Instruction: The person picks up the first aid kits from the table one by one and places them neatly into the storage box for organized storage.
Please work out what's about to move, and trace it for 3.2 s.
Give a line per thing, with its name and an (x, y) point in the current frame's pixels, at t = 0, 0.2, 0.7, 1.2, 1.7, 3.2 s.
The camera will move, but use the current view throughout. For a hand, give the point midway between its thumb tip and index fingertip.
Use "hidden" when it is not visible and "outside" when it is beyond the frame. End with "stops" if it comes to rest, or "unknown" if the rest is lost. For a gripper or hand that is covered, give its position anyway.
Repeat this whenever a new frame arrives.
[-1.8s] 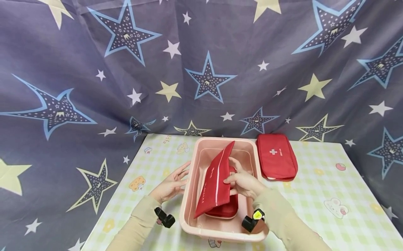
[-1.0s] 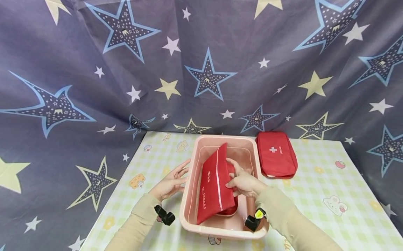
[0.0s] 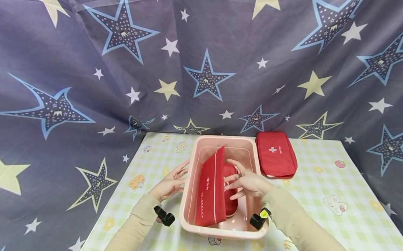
flat red pouch with white stripe: (212, 188) (213, 190) (214, 190) (215, 190) (218, 190) (221, 194)
right hand: (222, 171) (224, 168) (222, 169) (223, 167) (227, 166) (258, 168)

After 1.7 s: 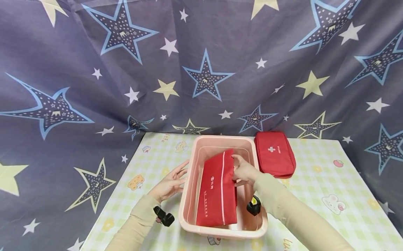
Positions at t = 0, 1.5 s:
right hand: (226, 165) (257, 167)

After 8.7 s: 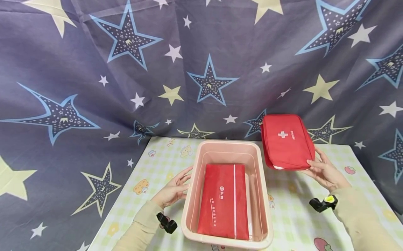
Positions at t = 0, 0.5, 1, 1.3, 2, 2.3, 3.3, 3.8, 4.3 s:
red first aid kit with white cross: (288, 142) (287, 138) (280, 136) (271, 135) (249, 148) (242, 160) (226, 178) (216, 186) (217, 187)
right hand: (303, 153) (303, 150) (298, 147) (291, 146) (271, 152) (263, 159) (237, 172) (229, 182) (232, 183)

